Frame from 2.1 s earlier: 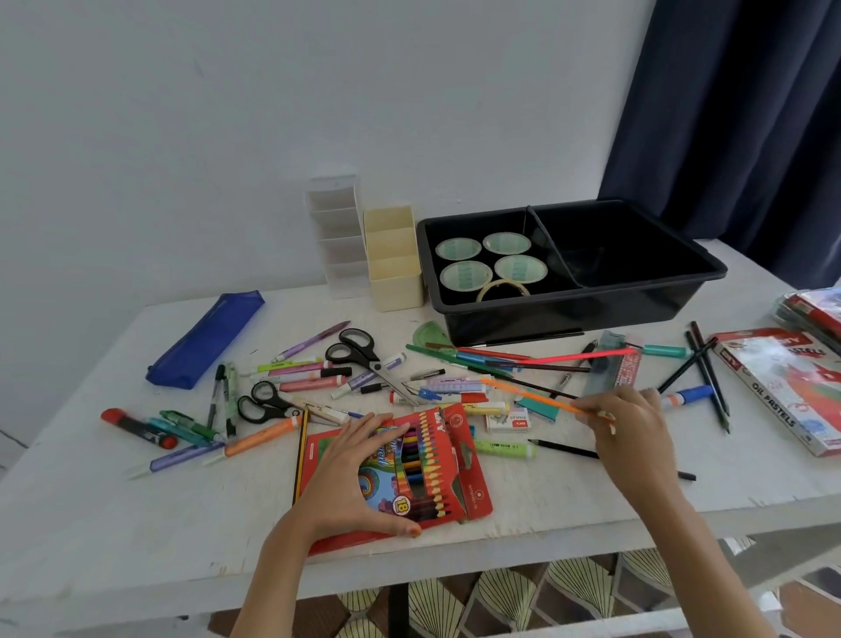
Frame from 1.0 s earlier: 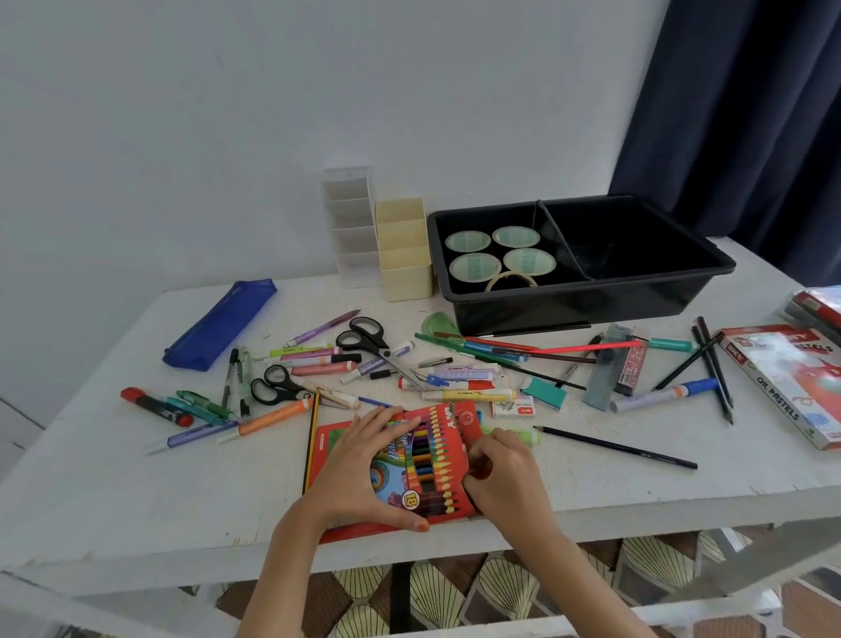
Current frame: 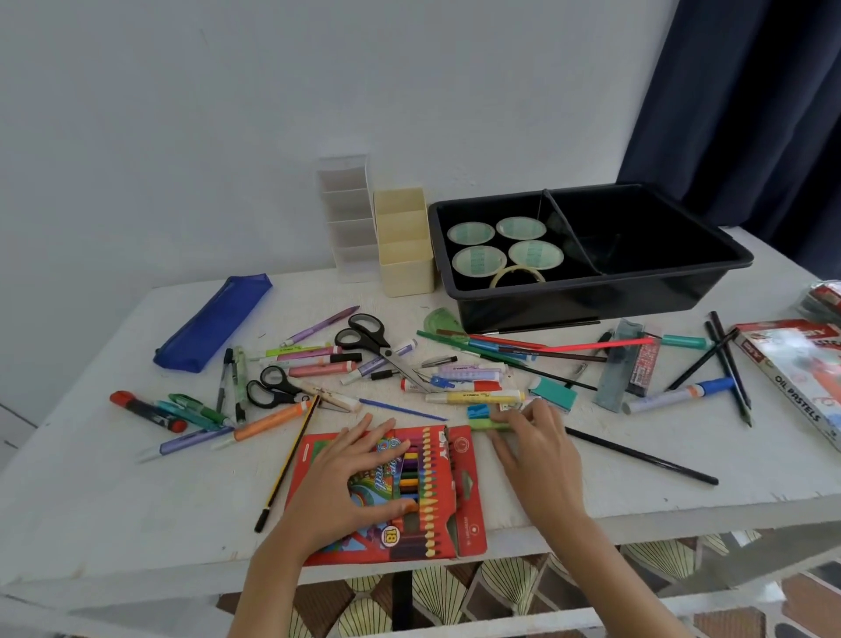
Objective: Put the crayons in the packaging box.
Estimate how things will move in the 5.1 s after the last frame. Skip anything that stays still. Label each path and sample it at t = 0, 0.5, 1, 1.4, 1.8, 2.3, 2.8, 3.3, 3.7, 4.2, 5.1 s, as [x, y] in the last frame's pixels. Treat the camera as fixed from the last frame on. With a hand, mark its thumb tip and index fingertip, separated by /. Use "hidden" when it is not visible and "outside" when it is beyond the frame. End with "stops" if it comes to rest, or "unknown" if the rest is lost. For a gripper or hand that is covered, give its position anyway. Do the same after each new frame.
red colored-pencil packaging box: [392, 495] [391, 472] [389, 460] [389, 460] [389, 460] [389, 460] [389, 460] [385, 481] [377, 483] [361, 478] [383, 479]
green colored pencil: [470, 349] [470, 349] [466, 347] [528, 337] [657, 358] [670, 374] [560, 454] [487, 481] [453, 493] hidden hidden
dark brown colored pencil: [520, 329] [520, 329] [520, 329] [520, 329] [520, 329] [546, 330] [419, 393] [387, 441] [396, 456] [471, 477] [458, 486]
yellow highlighter pen: [476, 397] [473, 386] [478, 394] [497, 412] stops
left hand: [415, 501]/[414, 440] [409, 456]/[414, 415] [435, 390]/[445, 372] [465, 376]/[475, 366] [552, 342]/[564, 324] [505, 359]/[526, 337] [396, 411]/[399, 395] [350, 464]/[357, 444] [360, 468]/[364, 446] [431, 496]/[434, 454] [394, 531]/[377, 462]
right hand: [489, 445]/[496, 426] [514, 376]/[513, 375] [511, 352]/[511, 356] [592, 340]/[580, 334] [725, 402]/[707, 392] [733, 413]/[714, 400] [631, 437]/[611, 433] [522, 474]/[513, 464] [458, 486]/[456, 485] [529, 476]/[512, 464] [454, 495]/[457, 473]

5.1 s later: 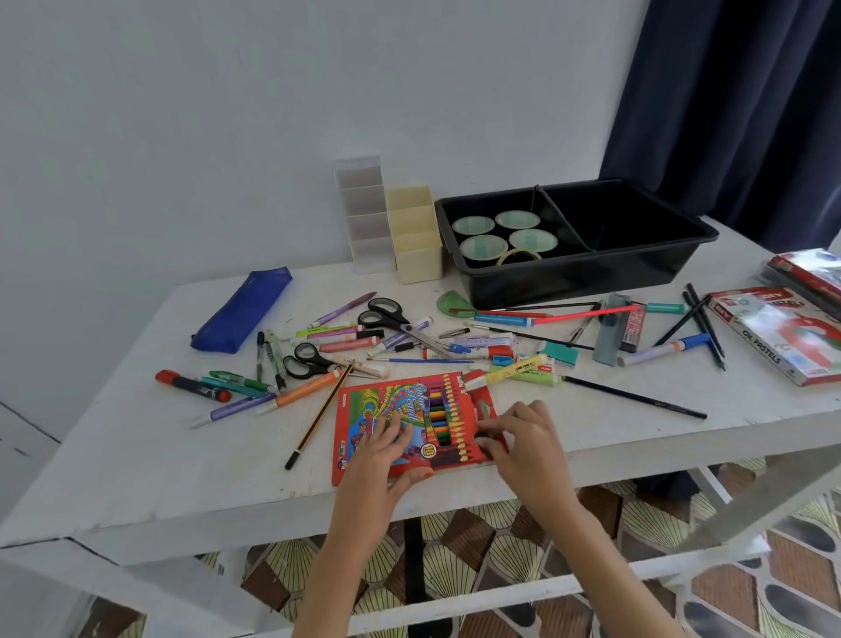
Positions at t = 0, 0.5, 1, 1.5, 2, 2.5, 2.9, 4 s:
red colored-pencil packaging box: [418, 426] [413, 424] [396, 426] [396, 426] [396, 426] [396, 426] [396, 426] [408, 422]
bright red colored pencil: [585, 314] [585, 314] [585, 314] [575, 317] [605, 324] [610, 333] [559, 394] [484, 438]
reddish-brown colored pencil: [499, 313] [499, 313] [499, 313] [486, 314] [503, 317] [572, 288] [540, 366] [362, 468]
left hand: [433, 464]/[412, 411] [430, 440]/[411, 413] [526, 339]/[525, 326] [532, 306]/[537, 308] [533, 319]/[549, 322] [614, 292]/[608, 294] [552, 367]/[561, 361] [437, 439]/[439, 428]
right hand: [480, 437]/[481, 419] [491, 435]/[479, 422] [595, 364]/[579, 357] [616, 303]/[608, 294] [647, 313]/[641, 306] [649, 327]/[637, 322] [611, 387]/[596, 378] [490, 427]/[489, 421]

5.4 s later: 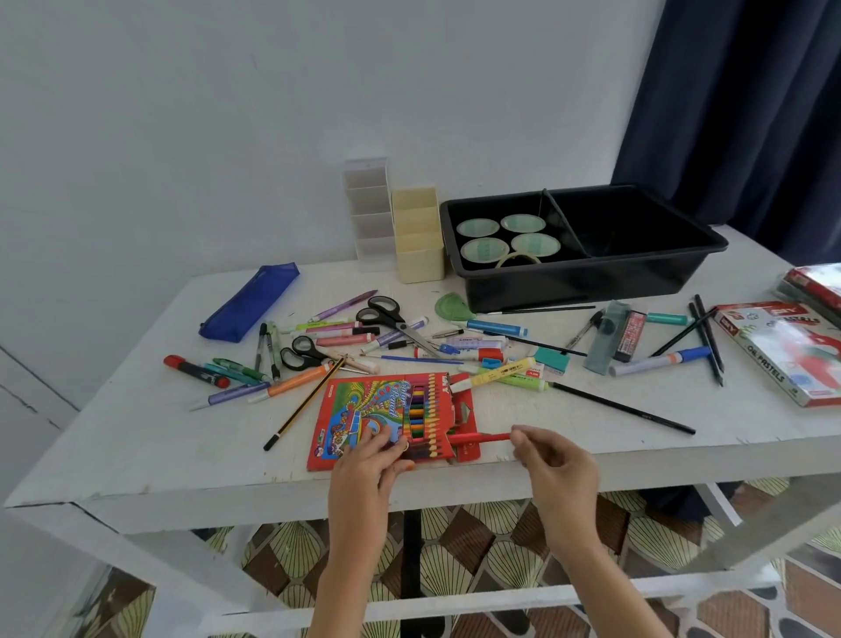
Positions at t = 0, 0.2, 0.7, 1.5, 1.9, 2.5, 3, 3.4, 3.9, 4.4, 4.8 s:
red colored-pencil packaging box: [394, 418] [393, 419] [391, 421] [369, 413] stops
reddish-brown colored pencil: [491, 437] [464, 456] hidden hidden hidden hidden hidden hidden hidden hidden hidden
dark purple colored pencil: [711, 333] [711, 333] [711, 333] [711, 333] [711, 333] [729, 327] [769, 328] [808, 334] [788, 355] [669, 385] [565, 402]
dark green colored pencil: [706, 346] [706, 346] [706, 346] [706, 346] [706, 346] [711, 335] [713, 349] [728, 342] [744, 303] [551, 317] [427, 366]
left hand: [405, 462]/[404, 436] [402, 466]/[404, 438] [404, 467]/[404, 442] [590, 367]/[589, 348] [694, 330]/[692, 318] [749, 352]/[721, 342] [737, 406]/[767, 376] [764, 406]/[791, 360] [779, 300]/[771, 280] [561, 316]/[546, 302] [429, 355]/[415, 335]
right hand: [514, 435]/[516, 425] [474, 456]/[480, 442] [454, 437]/[452, 423] [638, 388]/[622, 375] [724, 353]/[724, 350] [778, 354]/[787, 362] [830, 331]/[822, 332] outside outside [766, 390]/[746, 388] [645, 387]/[630, 387]

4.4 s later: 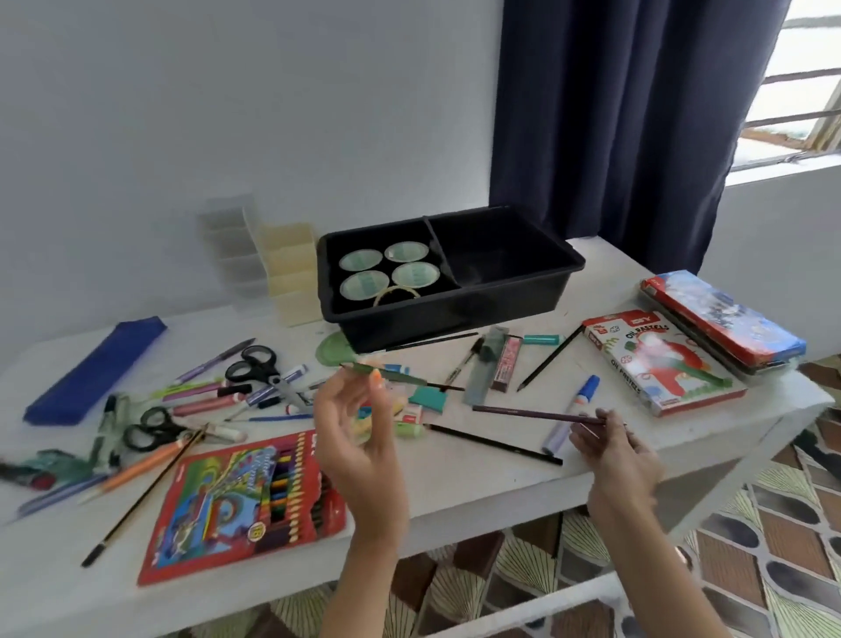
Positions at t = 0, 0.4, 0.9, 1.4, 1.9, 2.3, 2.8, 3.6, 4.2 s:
red colored-pencil packaging box: [243, 504] [243, 504] [278, 481] [281, 483] [277, 486] [262, 486] stops
dark purple colored pencil: [536, 414] [429, 454] [361, 494] [379, 489] [383, 493] [350, 501] [316, 518] hidden hidden
dark green colored pencil: [388, 375] [243, 456] [208, 547] [206, 562] [211, 566] [271, 495] [261, 549] [377, 487] [330, 508]
left hand: [380, 382]/[365, 368] [219, 456]/[204, 433] [235, 535]/[242, 517] [238, 550]/[238, 529] [228, 531]/[237, 508] [255, 512]/[263, 505] [281, 518]/[291, 502] [261, 542]/[262, 498] [283, 558]/[281, 525]
right hand: [615, 413]/[600, 411] [500, 430]/[487, 431] [430, 460]/[417, 460] [453, 459]/[438, 457] [458, 465]/[445, 462] [398, 477]/[390, 475] [331, 491]/[328, 489] [423, 468]/[419, 463] [319, 501]/[321, 489]

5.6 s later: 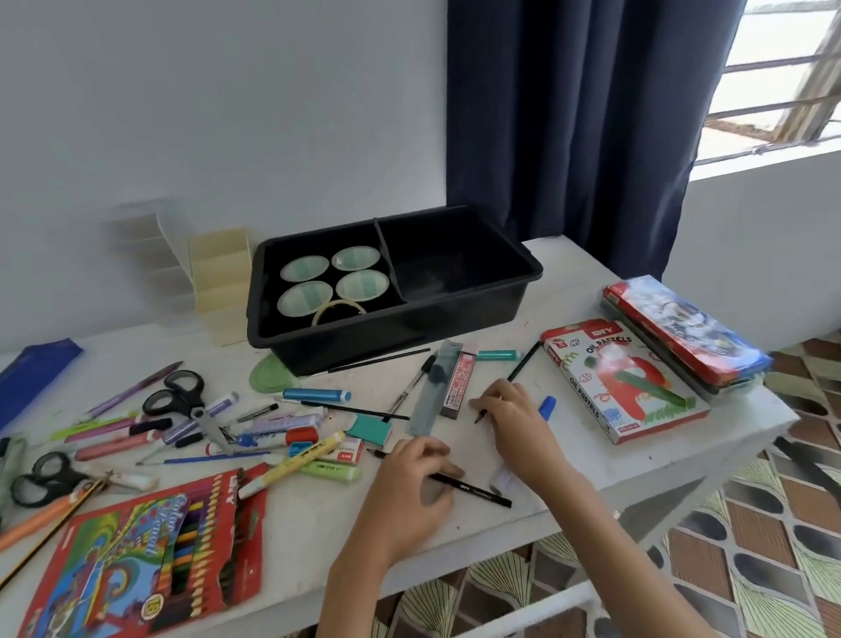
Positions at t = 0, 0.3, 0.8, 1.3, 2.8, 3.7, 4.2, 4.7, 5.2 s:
red colored-pencil packaging box: [147, 563] [147, 563] [147, 563] [147, 563] [147, 563] [147, 563] [147, 563] [126, 577] [121, 580]
black colored pencil: [515, 372] [501, 377] [497, 384] [409, 463] [483, 525] [298, 469] [275, 526] [233, 558] [231, 573]
black colored pencil: [444, 479] [444, 467] [405, 434] [288, 456] [250, 503] [135, 504] outside outside outside
white marker with blue cap: [536, 424] [536, 424] [536, 424] [536, 424] [563, 422] [352, 394] [336, 403] stops
left hand: [457, 481]/[470, 465] [451, 467]/[459, 455] [415, 433]/[423, 412] [291, 490]/[292, 456] [248, 514]/[254, 494] [130, 511]/[111, 491] outside/[3, 511] [145, 586]/[161, 549] [148, 597]/[164, 551]
right hand: [497, 410]/[467, 390] [474, 407]/[463, 403] [558, 358]/[556, 348] [473, 417]/[472, 400] [524, 440]/[531, 438] [340, 380]/[353, 386] [356, 446]/[367, 447] [312, 498]/[322, 501] [314, 521]/[318, 516]

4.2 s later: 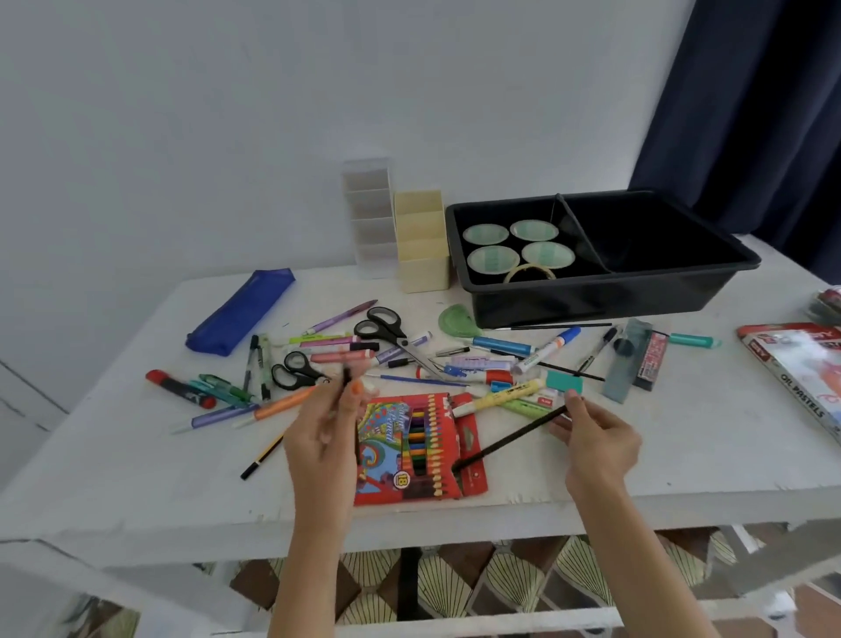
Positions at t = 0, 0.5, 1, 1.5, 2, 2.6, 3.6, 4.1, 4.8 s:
red colored-pencil packaging box: [398, 449] [385, 450] [383, 450] [382, 448] [379, 448] [378, 447] [379, 446] [380, 446] [376, 452]
black colored pencil: [510, 438] [494, 448] [497, 456] [497, 452] [488, 452] [451, 449] hidden hidden hidden
black colored pencil: [346, 381] [347, 492] [351, 497] [345, 515] [312, 548] [317, 521] [502, 449] [460, 451] hidden
left hand: [355, 386]/[368, 364] [405, 458]/[408, 436] [409, 467]/[412, 437] [404, 493]/[404, 468] [398, 497]/[399, 464] [408, 487]/[406, 453] [412, 473]/[404, 473] [407, 476]/[401, 451] [334, 462]/[304, 447]
right hand: [571, 390]/[574, 395] [536, 424]/[542, 430] [541, 443]/[540, 441] [533, 447]/[532, 442] [543, 454]/[516, 442] [459, 438]/[456, 430] [546, 436]/[541, 434] [468, 449]/[467, 432] [458, 441]/[450, 432]

